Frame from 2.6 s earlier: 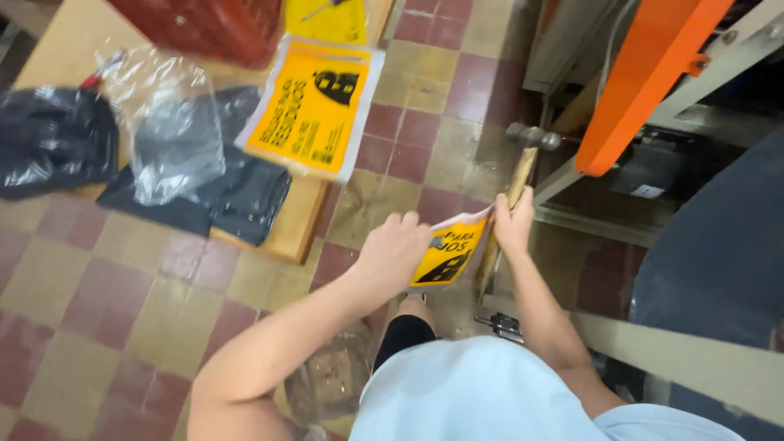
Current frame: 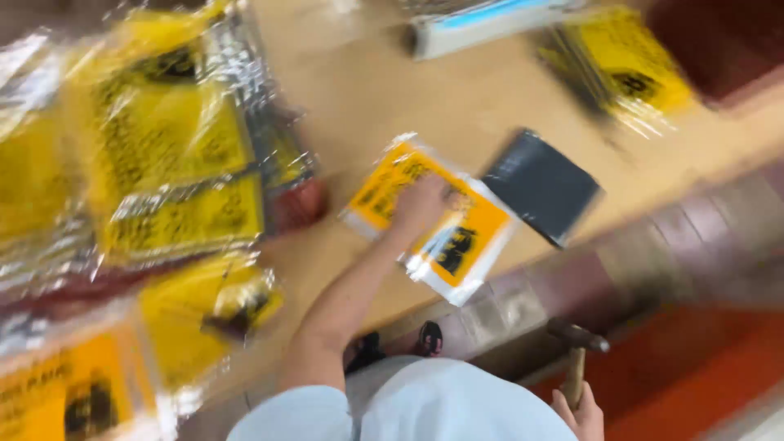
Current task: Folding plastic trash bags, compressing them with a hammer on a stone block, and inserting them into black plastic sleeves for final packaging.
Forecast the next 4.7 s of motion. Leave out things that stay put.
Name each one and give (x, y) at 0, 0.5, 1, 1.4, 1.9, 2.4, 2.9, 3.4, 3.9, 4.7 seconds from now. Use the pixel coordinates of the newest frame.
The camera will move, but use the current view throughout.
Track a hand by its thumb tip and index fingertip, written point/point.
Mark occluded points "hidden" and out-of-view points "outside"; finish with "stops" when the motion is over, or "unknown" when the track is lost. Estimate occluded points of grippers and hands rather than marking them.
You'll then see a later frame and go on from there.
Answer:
ball-peen hammer with wooden handle: (575, 380) (478, 349) (394, 322) (284, 380) (94, 405) (95, 374) (143, 334) outside outside outside
small metal hole punch: (450, 196) outside outside outside outside hidden hidden hidden outside outside
stack of orange-yellow printed sleeves: (429, 219) (433, 200) (433, 200) (433, 200) (433, 200) (433, 200) hidden hidden hidden hidden
stack of orange-yellow printed sleeves: (74, 386) (74, 386) (74, 386) (64, 400) (117, 379) (130, 381) (138, 348) outside outside outside
left hand: (456, 195)/(441, 197) outside outside outside outside outside outside outside outside outside

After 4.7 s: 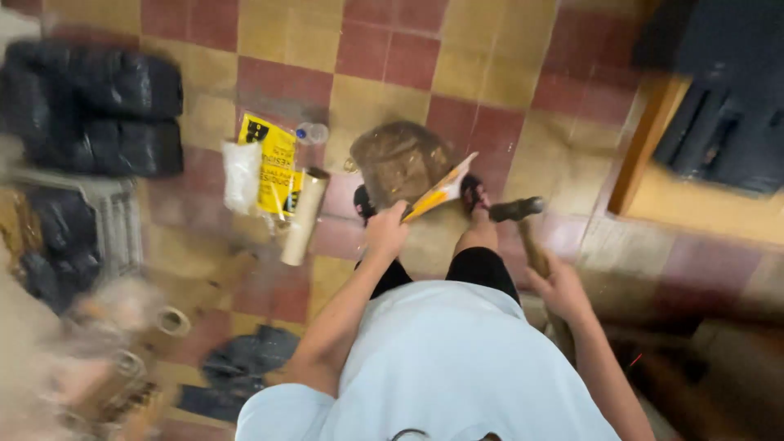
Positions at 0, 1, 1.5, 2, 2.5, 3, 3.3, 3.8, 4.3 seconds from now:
ball-peen hammer with wooden handle: (535, 257) (411, 228) (390, 176) stops
small metal hole punch: (405, 212) (352, 151) (355, 149) (365, 141) (372, 138) (361, 133) (363, 134) (349, 121) (354, 140)
stack of orange-yellow printed sleeves: (439, 192) (397, 181) (394, 188) stops
left hand: (400, 229)/(402, 215) (364, 164)/(361, 159) (363, 166)/(356, 163) (365, 143)/(371, 141) (373, 139)/(377, 135) (359, 132)/(363, 129) (362, 134)/(367, 131) (357, 125)/(351, 122) (361, 147)/(356, 144)
right hand: (521, 281)/(527, 271) (404, 225)/(406, 225) (383, 169)/(385, 170) (372, 174)/(374, 169) (379, 171)/(377, 168) stops

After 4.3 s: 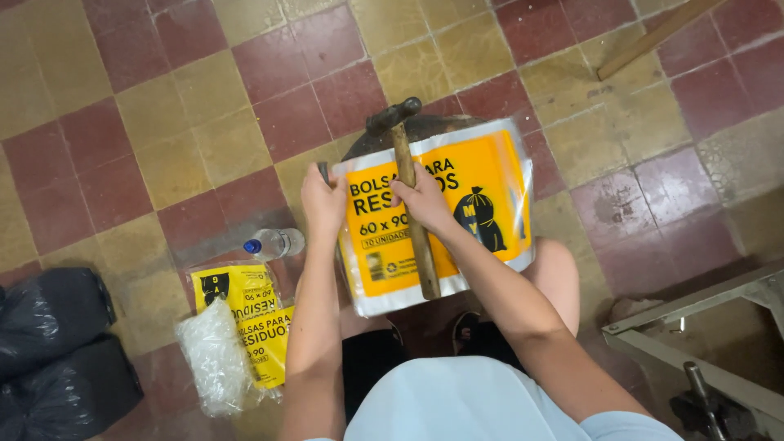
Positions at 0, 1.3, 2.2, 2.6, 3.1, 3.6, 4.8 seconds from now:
ball-peen hammer with wooden handle: (409, 192) (406, 198) (398, 212) (388, 198) (389, 197) (407, 211) (415, 193)
small metal hole punch: (325, 173) (329, 174) (341, 174) (332, 164) (350, 165) (355, 169) (360, 169)
left hand: (342, 178)/(332, 179) (340, 171)/(342, 170) (350, 174)/(348, 175) (344, 167)/(342, 168) (358, 169)/(355, 166) (362, 170)/(359, 168) (366, 173)/(361, 169)
right hand: (393, 184)/(393, 185) (391, 188)/(390, 188) (385, 213)/(390, 214) (374, 194)/(370, 196) (375, 188)/(371, 190) (391, 209)/(401, 207) (395, 214)/(411, 197)

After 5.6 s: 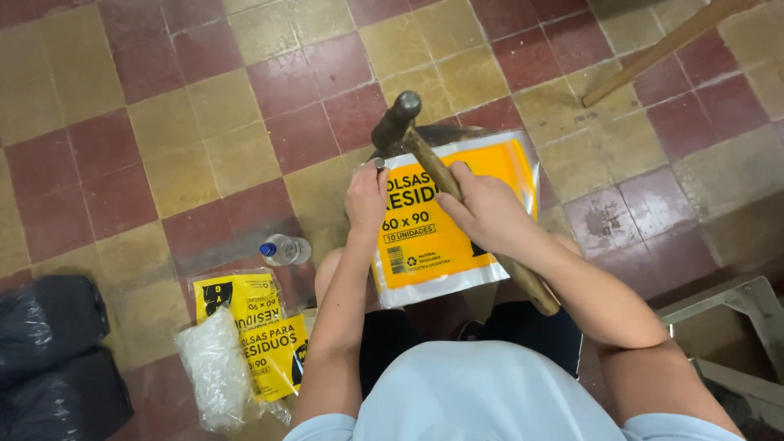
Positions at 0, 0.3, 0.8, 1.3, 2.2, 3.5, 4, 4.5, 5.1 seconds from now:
ball-peen hammer with wooden handle: (456, 196) (456, 186) (464, 166) (453, 197) (479, 153) (461, 186) (534, 125) (452, 173) (412, 168)
left hand: (387, 169)/(379, 170) (388, 170)/(379, 170) (385, 171)/(376, 165) (388, 168)/(376, 165) (387, 171)/(375, 165) (384, 169)/(374, 165) (383, 169)/(374, 172) (385, 168)/(374, 166) (368, 162)/(375, 162)
right hand: (439, 196)/(453, 198) (439, 193)/(453, 187) (441, 185)/(463, 171) (436, 194)/(450, 192) (446, 177)/(463, 163) (441, 180)/(455, 183) (508, 152)/(507, 156) (430, 163)/(441, 165) (396, 156)/(394, 157)

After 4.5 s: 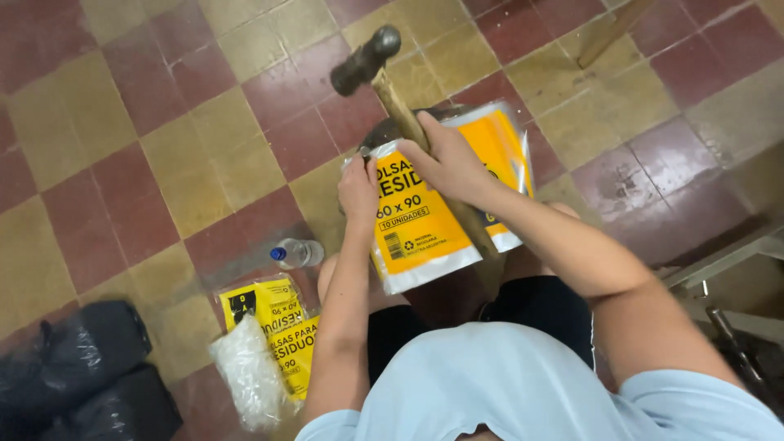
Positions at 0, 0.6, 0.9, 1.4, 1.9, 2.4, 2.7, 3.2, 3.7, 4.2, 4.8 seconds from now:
ball-peen hammer with wooden handle: (426, 153) (396, 156) (395, 169) (397, 160) (402, 161) (398, 149) (430, 145) (734, 191) outside hidden hidden
small metal hole punch: (365, 154) (350, 155) (315, 165) (343, 155) (345, 149) (348, 144) (356, 159) (453, 41) hidden hidden hidden
stack of orange-yellow printed sleeves: (447, 198) (448, 192) (441, 201) (441, 194) (440, 194) (433, 182) (441, 178) outside hidden hidden hidden
left hand: (374, 161)/(364, 161) (352, 156)/(360, 155) (316, 146)/(324, 148) (362, 165)/(343, 169) (373, 157)/(352, 159) (364, 170)/(356, 166) (367, 163)/(358, 159) (434, 71)/(430, 33) unknown
right hand: (402, 146)/(414, 147) (379, 147)/(378, 148) (376, 154)/(381, 149) (382, 149)/(381, 148) (391, 148)/(388, 141) (389, 145)/(386, 143) (417, 125)/(415, 123) (707, 179)/(695, 175) outside unknown

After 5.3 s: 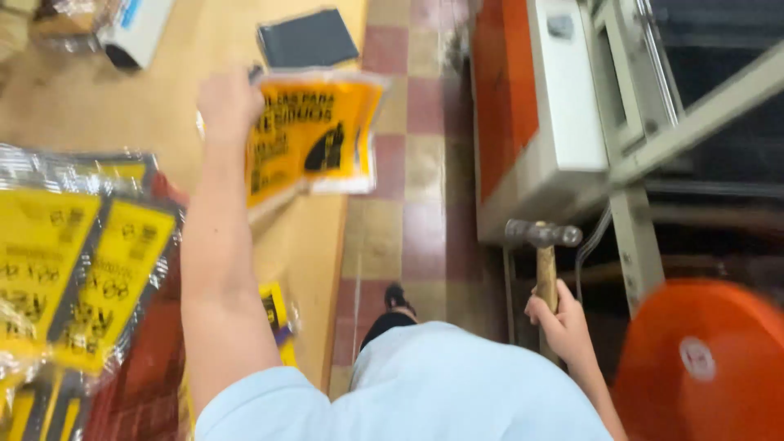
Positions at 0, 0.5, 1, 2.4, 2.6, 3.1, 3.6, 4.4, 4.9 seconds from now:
ball-peen hammer with wooden handle: (546, 288) (418, 78) (326, 46) outside outside outside outside outside hidden
small metal hole punch: (255, 74) (218, 119) (266, 171) outside outside outside outside hidden hidden
stack of orange-yellow printed sleeves: (306, 135) (286, 160) stops
left hand: (249, 88)/(244, 78) (220, 133)/(210, 125) (246, 167)/(263, 167) outside outside outside outside outside outside
right hand: (534, 300)/(533, 300) (435, 148)/(440, 150) (358, 112)/(363, 113) outside outside outside outside outside (451, 395)/(444, 398)

